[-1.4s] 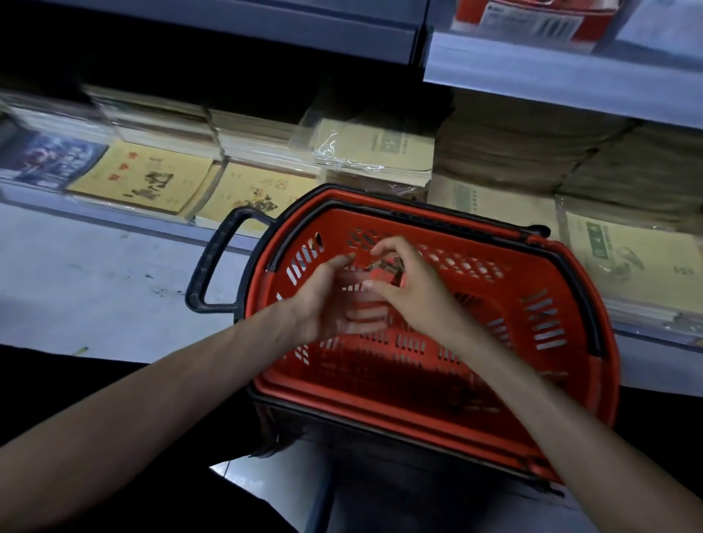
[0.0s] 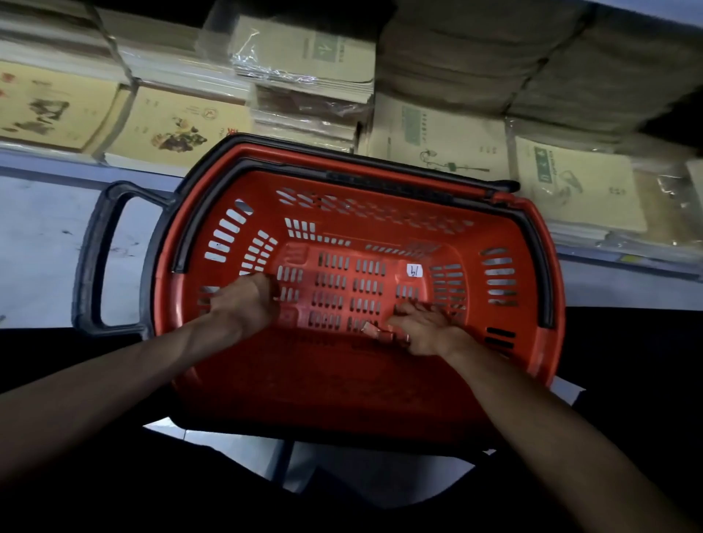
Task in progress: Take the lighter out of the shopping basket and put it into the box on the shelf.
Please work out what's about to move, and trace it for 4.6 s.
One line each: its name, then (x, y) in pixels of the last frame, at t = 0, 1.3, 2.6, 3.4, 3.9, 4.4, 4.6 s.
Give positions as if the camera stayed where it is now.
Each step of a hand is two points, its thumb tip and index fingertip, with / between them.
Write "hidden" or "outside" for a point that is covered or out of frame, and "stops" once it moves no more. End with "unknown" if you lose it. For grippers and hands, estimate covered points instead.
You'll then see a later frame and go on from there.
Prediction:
bunch of small red lighters: hidden (273, 303) (285, 274) (290, 240) (290, 266) (293, 311) (290, 288)
left hand: (279, 305)/(274, 291) (290, 292)/(294, 288) (300, 239)/(311, 254) (297, 205)/(314, 231) (300, 244)/(309, 255) (303, 283)/(313, 298) (301, 265)/(309, 277)
right hand: (411, 349)/(386, 325) (375, 339)/(370, 324) (304, 280)/(273, 254) (286, 258)/(286, 205) (402, 303)/(398, 305) (389, 329)/(385, 320) (383, 341)/(387, 333)

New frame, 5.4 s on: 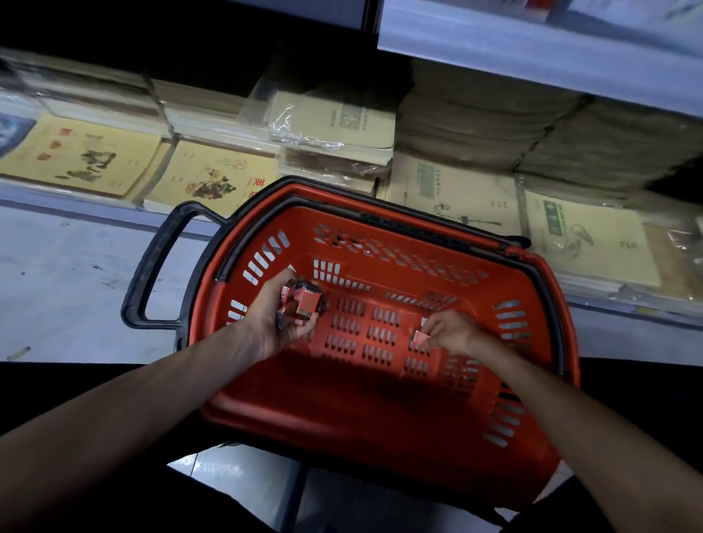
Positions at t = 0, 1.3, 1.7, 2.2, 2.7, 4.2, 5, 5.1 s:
bunch of small red lighters: (300, 303) (371, 151) (362, 107) (339, 58) (341, 44) (366, 58) (364, 41) (359, 39)
small red lighter: (420, 341) (439, 130) (422, 107) outside hidden hidden hidden hidden
small red lighter: hidden hidden hidden hidden hidden (401, 3) outside outside
left hand: (307, 280)/(312, 290) (377, 107)/(417, 114) (359, 63)/(400, 67) (336, 5)/(374, 11) outside (380, 4)/(408, 18) outside outside
right hand: (429, 345)/(427, 336) (393, 125)/(399, 117) (420, 80)/(431, 72) outside outside outside outside outside

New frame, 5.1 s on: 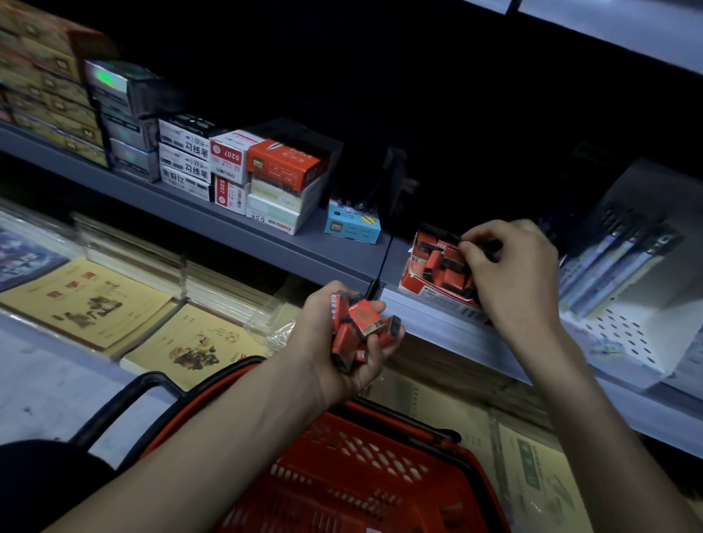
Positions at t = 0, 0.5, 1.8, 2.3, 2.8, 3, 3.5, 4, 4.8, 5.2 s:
bunch of small red lighters: (357, 330) (364, 348) (368, 343) (362, 333) (359, 319) (366, 319) (376, 335) (369, 338) (349, 351) (367, 332)
small red lighter: (366, 318) (380, 333) hidden hidden hidden hidden hidden hidden hidden hidden
small red lighter: hidden hidden hidden (411, 318) (476, 258) hidden hidden hidden hidden hidden
small red lighter: hidden hidden (382, 330) (380, 320) (384, 316) (395, 316) (422, 309) (458, 286) hidden hidden
small red lighter: hidden hidden hidden hidden (353, 295) (365, 296) (387, 314) (388, 323) (481, 245) (440, 234)
small red lighter: hidden hidden hidden hidden hidden hidden hidden hidden (353, 352) (375, 332)
left hand: (371, 299)/(391, 311) (386, 312)/(410, 334) (388, 322)/(408, 331) (382, 311)/(414, 323) (380, 315)/(401, 317) (391, 313)/(407, 322) (401, 307)/(418, 324) (388, 327)/(398, 326) (356, 319)/(370, 324) (375, 327)/(383, 301)
right hand: (465, 243)/(462, 241) (376, 342)/(377, 324) (395, 350)/(390, 340) (431, 312)/(424, 300) (493, 265)/(478, 252) (488, 266)/(469, 256) (444, 301)/(450, 282) (484, 293)/(466, 283) (496, 246)/(495, 225) (457, 233)/(449, 220)

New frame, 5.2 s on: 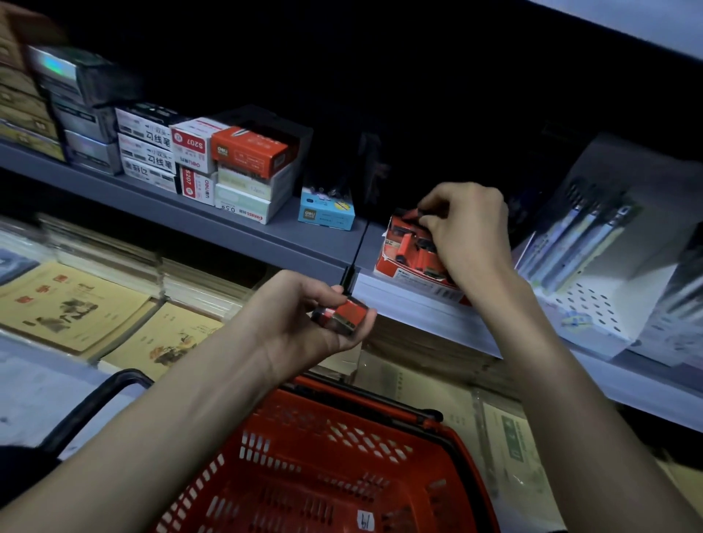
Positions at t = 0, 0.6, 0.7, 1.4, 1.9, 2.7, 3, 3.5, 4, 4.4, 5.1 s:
bunch of small red lighters: (342, 315) (340, 291) (337, 296) (341, 299) (360, 290) hidden hidden hidden hidden hidden hidden
small red lighter: (349, 315) (362, 286) (359, 293) (447, 217) hidden hidden hidden hidden hidden hidden hidden
small red lighter: hidden hidden hidden hidden (370, 270) (477, 226) (470, 240) hidden hidden hidden hidden
small red lighter: hidden hidden hidden (340, 306) (353, 307) (369, 318) (368, 271) (386, 265) (456, 221) hidden hidden
left hand: (348, 309)/(358, 285) (363, 282)/(364, 262) (361, 285)/(362, 265) (353, 292)/(365, 269) (373, 284)/(391, 276) (361, 317)/(383, 280) (376, 273)/(375, 261) (379, 267)/(380, 251) (364, 255)/(376, 250) (383, 290)/(391, 274) (304, 459)/(302, 380)
right hand: (429, 214)/(421, 201) (364, 281)/(362, 267) (358, 290)/(350, 270) (458, 218)/(457, 208) (436, 228)/(423, 231) (492, 231)/(490, 217) (484, 237)/(477, 228) (406, 261)/(402, 263) (464, 227)/(465, 214) (450, 268)/(453, 234) (418, 509)/(423, 446)

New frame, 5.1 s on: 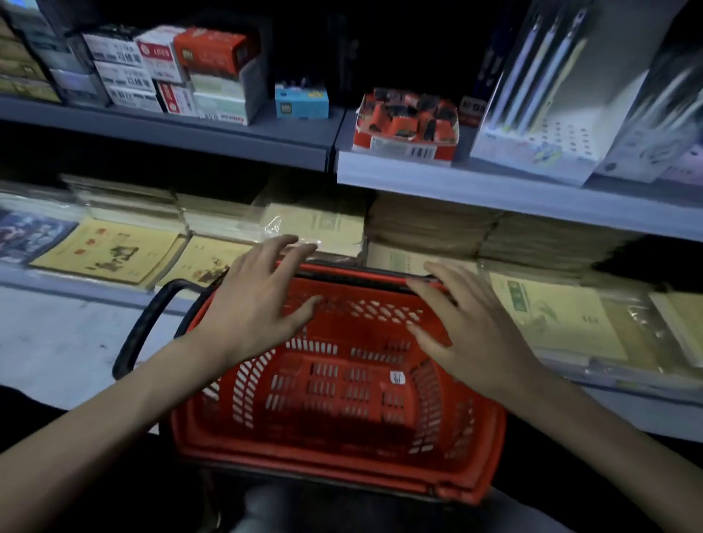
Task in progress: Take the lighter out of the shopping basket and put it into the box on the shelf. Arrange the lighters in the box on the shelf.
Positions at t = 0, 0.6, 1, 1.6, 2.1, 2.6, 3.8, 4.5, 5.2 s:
red shopping basket: (338, 379) (317, 375) (238, 365) (77, 340) (7, 344) (163, 243) stops
left hand: (317, 303)/(307, 253) (256, 383)/(251, 332) (197, 352)/(182, 329) (184, 404)/(181, 384) (183, 349)/(172, 327) (342, 194)/(334, 168) (356, 92)/(364, 85) (351, 104)/(359, 95) (355, 65)/(356, 69)
right hand: (415, 330)/(416, 288) (420, 389)/(421, 377) (345, 390)/(347, 376) (208, 347)/(202, 340) (251, 332)/(238, 304) (409, 180)/(410, 150) (395, 71)/(398, 54) (374, 91)/(380, 79) (395, 53)/(392, 41)

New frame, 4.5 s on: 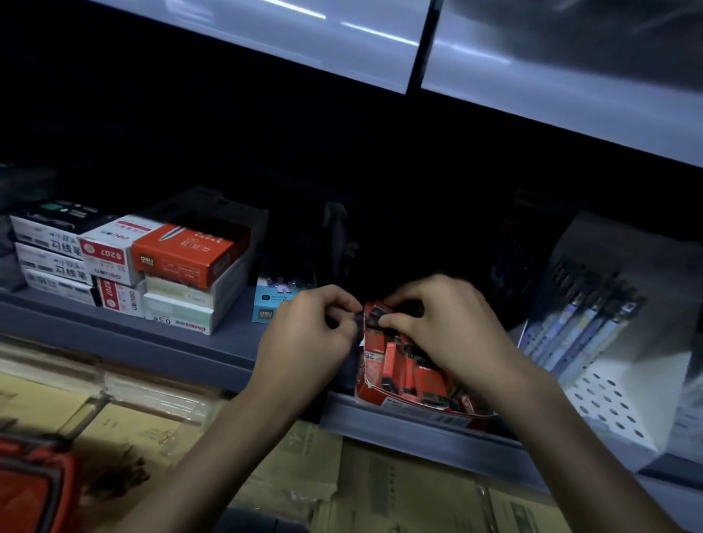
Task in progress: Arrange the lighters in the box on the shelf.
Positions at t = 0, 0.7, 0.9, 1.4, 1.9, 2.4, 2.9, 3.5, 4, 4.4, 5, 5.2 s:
small red lighter: hidden (365, 272) (344, 275) (346, 270) (341, 277) (333, 275) (335, 273) (331, 273) (330, 273) (332, 273) (351, 278) (357, 281)
small red lighter: hidden hidden hidden (387, 291) (360, 282) (353, 278) (355, 277) (351, 275) (349, 276) (351, 276) (370, 283) (376, 289)
left hand: (348, 318)/(360, 311) (361, 284)/(361, 287) (348, 284)/(349, 293) (344, 282)/(347, 280) (349, 285)/(348, 280) (346, 282)/(346, 280) (350, 282)/(349, 275) (345, 282)/(342, 278) (342, 282)/(339, 279) (344, 283)/(340, 280) (367, 287)/(351, 284) (363, 284)/(357, 282)
right hand: (379, 311)/(385, 292) (410, 283)/(407, 270) (383, 321)/(376, 295) (408, 277)/(393, 267) (392, 268)/(382, 261) (381, 323)/(373, 302) (396, 297)/(392, 272) (375, 290)/(378, 269) (373, 296)/(385, 302) (383, 324)/(381, 312) (391, 257)/(382, 260) (383, 271)/(386, 265)

